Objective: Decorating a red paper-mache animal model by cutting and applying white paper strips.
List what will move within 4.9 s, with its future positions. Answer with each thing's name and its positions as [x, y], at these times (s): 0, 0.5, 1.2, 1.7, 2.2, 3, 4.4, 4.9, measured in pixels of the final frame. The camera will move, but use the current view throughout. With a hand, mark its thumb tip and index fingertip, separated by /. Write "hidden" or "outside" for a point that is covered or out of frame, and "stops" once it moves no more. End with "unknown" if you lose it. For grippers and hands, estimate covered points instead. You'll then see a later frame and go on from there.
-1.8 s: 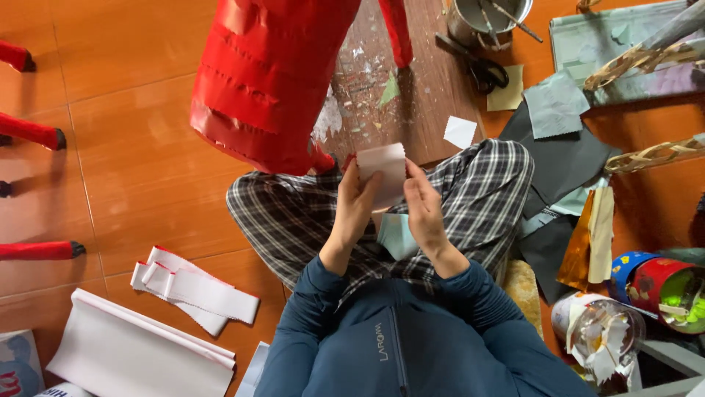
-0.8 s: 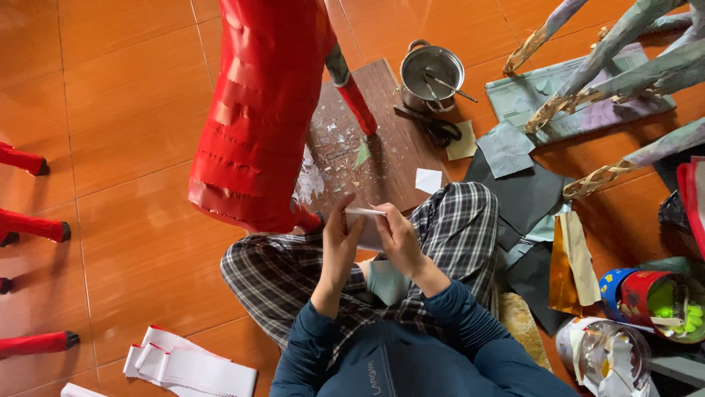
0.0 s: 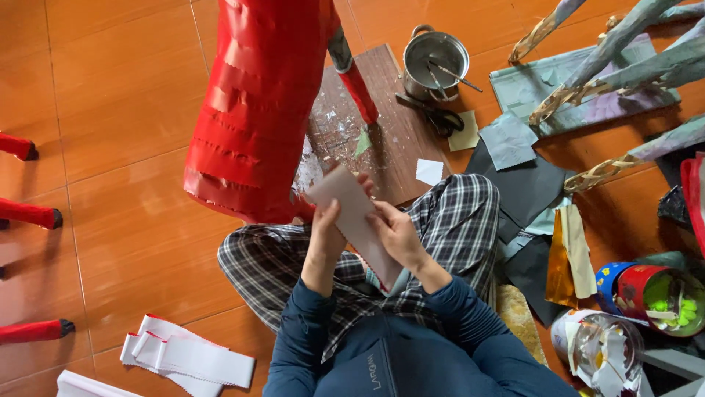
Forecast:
white paper strip with zigzag edge: [357, 224] [364, 212] [361, 218] [357, 224] [355, 208] [380, 236] [386, 253] [396, 198]
red-handled scissors: hidden hidden hidden hidden [493, 341] [452, 273] [436, 212] [409, 251]
left hand: [343, 176]/[344, 173] [333, 174]/[358, 167] [327, 183]/[346, 176] [323, 186]/[339, 179] [315, 178]/[329, 166] [358, 190]/[388, 192] [412, 241]/[408, 249] [362, 207]/[387, 220]
right hand: [365, 219]/[359, 208] [384, 238]/[382, 214] [386, 242]/[390, 236] [471, 217]/[466, 207] [488, 319]/[494, 324] [464, 290]/[442, 284] [420, 233]/[427, 208] [394, 246]/[396, 227]

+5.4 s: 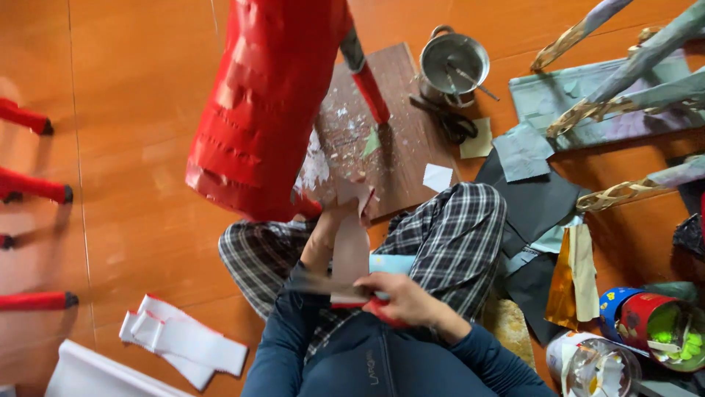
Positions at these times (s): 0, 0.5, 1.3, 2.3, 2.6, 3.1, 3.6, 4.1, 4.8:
white paper strip with zigzag edge: [351, 245] [353, 237] [366, 252] [386, 243] [377, 243] [418, 204] [424, 210] [420, 206] [370, 191]
red-handled scissors: [361, 297] [426, 252] [428, 261] hidden hidden hidden hidden hidden hidden
thin glue brush: [453, 85] [453, 85] [453, 85] [453, 85] [453, 85] [453, 85] [453, 85] [479, 86] [456, 92]
left hand: [346, 188]/[377, 193] [349, 200]/[366, 196] [382, 242]/[401, 225] [399, 214]/[405, 200] [389, 212]/[382, 190] [395, 227]/[396, 203] [390, 225]/[393, 208] [388, 219]/[395, 213] [362, 214]/[363, 210]
right hand: [376, 298]/[368, 278] [415, 285]/[399, 267] [465, 248]/[411, 269] [455, 242]/[462, 228] [389, 207]/[389, 216] [475, 164]/[467, 157] [500, 119]/[474, 110] [476, 139]/[474, 125] [454, 142]/[449, 139]

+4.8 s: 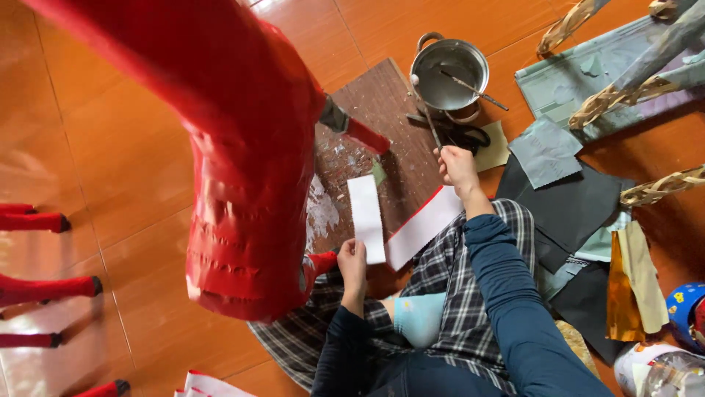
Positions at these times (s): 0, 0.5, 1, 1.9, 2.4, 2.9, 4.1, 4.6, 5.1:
white paper strip with zigzag edge: [366, 218] [360, 216] [361, 216] [350, 209] [354, 210] [360, 212] [362, 220] [359, 221] [351, 228]
thin glue brush: [428, 116] [394, 196] [331, 217] [336, 273] [321, 206] [338, 190] [368, 203] [401, 134] [364, 221]
left hand: [362, 245]/[363, 239] [359, 230]/[357, 234] [364, 227]/[365, 230] [351, 229]/[355, 233] [355, 230]/[360, 231] [354, 234]/[360, 231] [358, 239]/[361, 239] [359, 235]/[363, 236] [351, 245]/[353, 247]
right hand: [442, 152]/[436, 149] [426, 212]/[418, 211] [392, 221]/[376, 210] [407, 300]/[394, 283] [366, 219]/[357, 208] [382, 212]/[373, 198] [401, 221]/[393, 206] [411, 162]/[408, 156] [375, 246]/[371, 244]

